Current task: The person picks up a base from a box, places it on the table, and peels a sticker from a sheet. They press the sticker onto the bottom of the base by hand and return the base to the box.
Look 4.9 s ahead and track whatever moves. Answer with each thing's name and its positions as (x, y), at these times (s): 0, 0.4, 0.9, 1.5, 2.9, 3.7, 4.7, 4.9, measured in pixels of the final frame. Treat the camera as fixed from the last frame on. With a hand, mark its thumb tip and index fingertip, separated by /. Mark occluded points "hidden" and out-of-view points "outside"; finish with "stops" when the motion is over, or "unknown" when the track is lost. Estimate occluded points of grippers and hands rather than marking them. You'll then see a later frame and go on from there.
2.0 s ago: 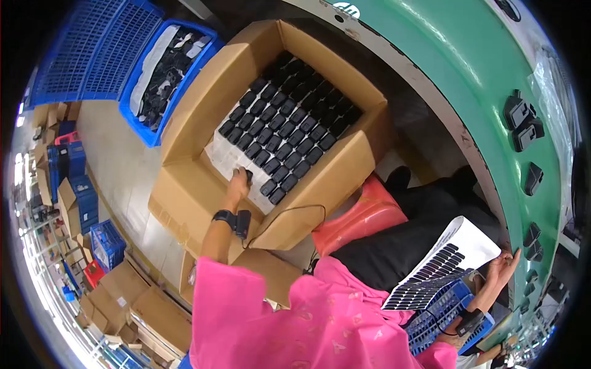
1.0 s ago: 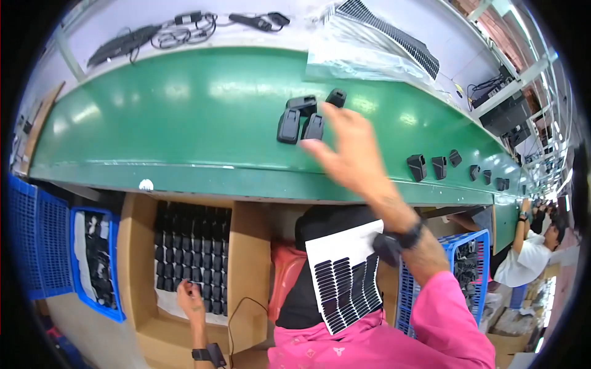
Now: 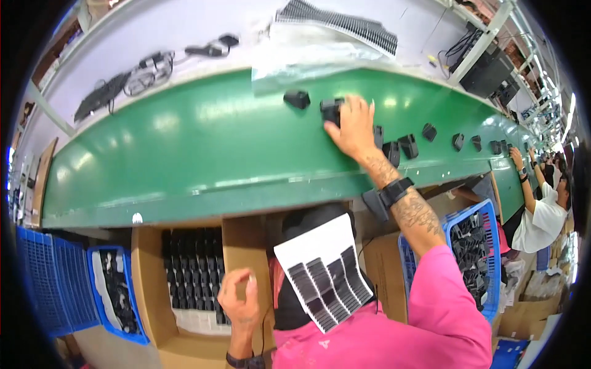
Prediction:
black charger base: (295, 233) (322, 274) (316, 264) (319, 263) (330, 267) stops
black strip sticker: hidden hidden hidden (350, 257) (333, 266) stops
left hand: (250, 279)/(248, 273) (313, 276)/(311, 251) (321, 264)/(319, 248) (314, 263)/(315, 243) (344, 273)/(332, 253) (336, 272)/(331, 255) stops
right hand: (331, 125)/(345, 110) (324, 284)/(322, 265) (350, 261)/(356, 245) (358, 256)/(360, 254) (346, 264)/(346, 262) (344, 261)/(343, 260) stops

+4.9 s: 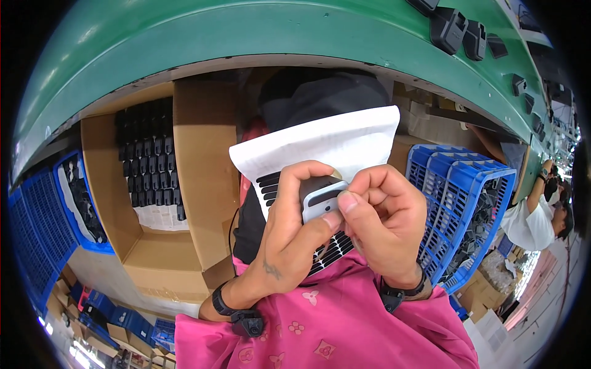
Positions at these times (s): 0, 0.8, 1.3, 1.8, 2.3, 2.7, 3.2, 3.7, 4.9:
black charger base: (323, 200) (316, 210) (319, 263) (251, 276) (231, 232) (164, 283) (260, 292) (262, 281) (262, 278)
black strip sticker: (324, 197) (310, 190) hidden hidden hidden hidden hidden hidden hidden
black strip sticker: hidden hidden hidden hidden hidden (292, 215) (291, 269) (289, 260) (278, 253)
left hand: (334, 214)/(325, 173) (311, 205)/(315, 166) (288, 269)/(290, 205) (281, 269)/(266, 229) (256, 236)/(261, 204) (209, 260)/(186, 198) (299, 286)/(285, 226) (301, 279)/(285, 218) (288, 267)/(271, 219)
right hand: (347, 197)/(348, 191) (357, 194)/(365, 183) (319, 259)/(338, 223) (334, 217)/(339, 191) (294, 195)/(296, 182) (315, 224)/(322, 216) (326, 267)/(332, 255) (322, 262)/(331, 249) (307, 254)/(321, 241)

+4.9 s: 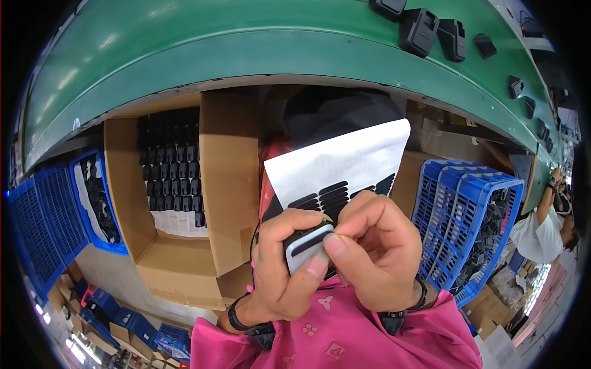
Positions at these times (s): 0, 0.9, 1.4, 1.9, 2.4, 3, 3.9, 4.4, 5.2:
black charger base: (308, 247) (175, 229) (189, 220) stops
black charger base: hidden outside outside outside (297, 39) (274, 203) (316, 207) (346, 232) (352, 232)
black strip sticker: hidden hidden hidden hidden hidden hidden (404, 185) (371, 222) (374, 224)
left hand: (316, 258)/(304, 215) (184, 226)/(175, 223) (196, 225)/(193, 222) (195, 226)/(189, 221) (159, 203)/(154, 197) (307, 204)/(296, 140) (351, 206)/(340, 164) (368, 238)/(364, 198) (370, 236)/(362, 206)
right hand: (334, 244)/(347, 232) (490, 105)/(477, 98) (494, 107)/(484, 102) (488, 106)/(474, 102) outside (364, 197)/(368, 147) (410, 194)/(415, 194) (392, 223)/(394, 217) unknown

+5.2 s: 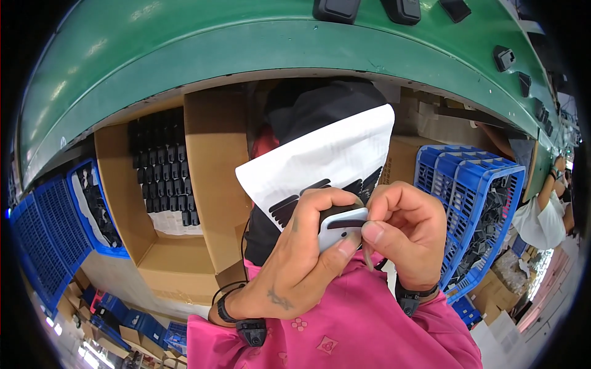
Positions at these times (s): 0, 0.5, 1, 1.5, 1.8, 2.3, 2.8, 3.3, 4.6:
black charger base: (342, 228) (341, 229) (342, 230) (344, 231) (337, 233) (337, 232) (334, 231) (326, 228) (249, 214)
black strip sticker: (354, 229) (356, 231) (351, 229) (349, 229) (345, 230) (345, 228) (345, 227) (335, 222) (249, 254)

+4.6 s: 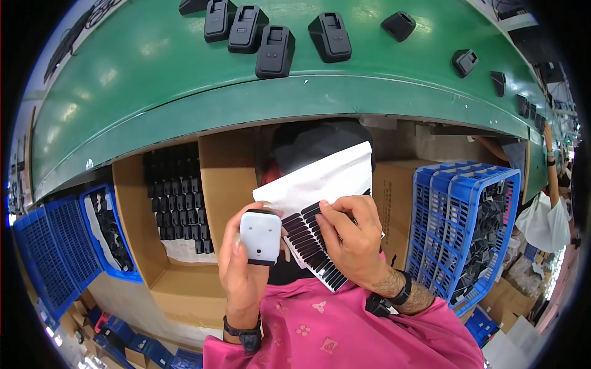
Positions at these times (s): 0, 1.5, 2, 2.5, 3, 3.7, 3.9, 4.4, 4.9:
black charger base: (260, 237) (302, 258) (289, 268) (294, 254) (323, 261) (326, 258) (326, 257) (320, 257) (317, 243)
black strip sticker: hidden (312, 251) (322, 227) (357, 237) (315, 255) (313, 253) (312, 253) (308, 250) (308, 241)
left hand: (236, 238)/(256, 204) (315, 273)/(297, 226) (316, 274)/(305, 234) (306, 260)/(298, 230) (330, 279)/(314, 229) (330, 278)/(314, 229) (331, 279)/(312, 230) (334, 276)/(308, 228) (319, 258)/(305, 223)
right hand: (327, 218)/(330, 206) (334, 253)/(335, 242) (344, 232)/(345, 213) (376, 229)/(376, 232) (336, 252)/(339, 250) (332, 252)/(338, 249) (331, 252)/(337, 249) (327, 249)/(331, 243) (324, 236)/(332, 232)

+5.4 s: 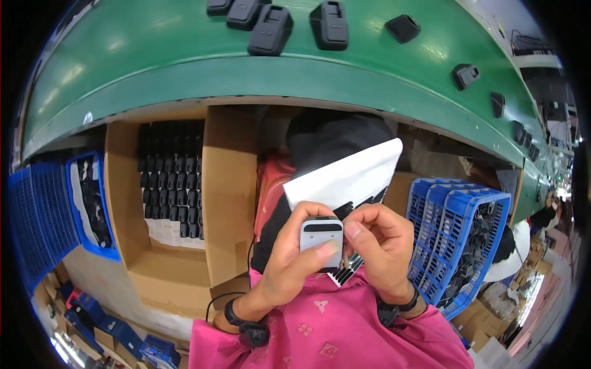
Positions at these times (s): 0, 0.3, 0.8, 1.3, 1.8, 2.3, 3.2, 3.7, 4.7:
black charger base: (321, 242) (206, 205) (176, 235) hidden hidden hidden (209, 233) hidden hidden
black charger base: hidden hidden outside outside outside outside (331, 169) (325, 168) (314, 169)
black charger base: (219, 6) (219, 6) (219, 6) (219, 6) (219, 6) outside outside stops
black charger base: (246, 13) (246, 13) (246, 13) (246, 13) (246, 13) (344, 2) outside stops
black charger base: (270, 30) (270, 30) (270, 30) (270, 30) (270, 30) (369, 14) (346, 14) stops
black charger base: (330, 26) (330, 26) (330, 26) (330, 26) (330, 26) (373, 49) (357, 41) stops
white sheet of black stickers: (343, 192) (343, 192) (343, 192) (343, 192) (343, 192) (343, 192) (331, 203) (339, 201) (339, 201)
left hand: (331, 244)/(335, 214) (203, 211)/(200, 204) (176, 238)/(170, 236) (185, 234)/(180, 232) (188, 106)/(149, 52) outside (325, 171)/(330, 143) (311, 165)/(309, 127) (325, 168)/(312, 132)
right hand: (354, 227)/(349, 226) (425, 160)/(417, 164) (470, 121)/(460, 114) (470, 123)/(463, 119) (442, 118)/(441, 126) (365, 39)/outside (353, 207)/(364, 204) (358, 203)/(369, 192) (380, 206)/(385, 205)

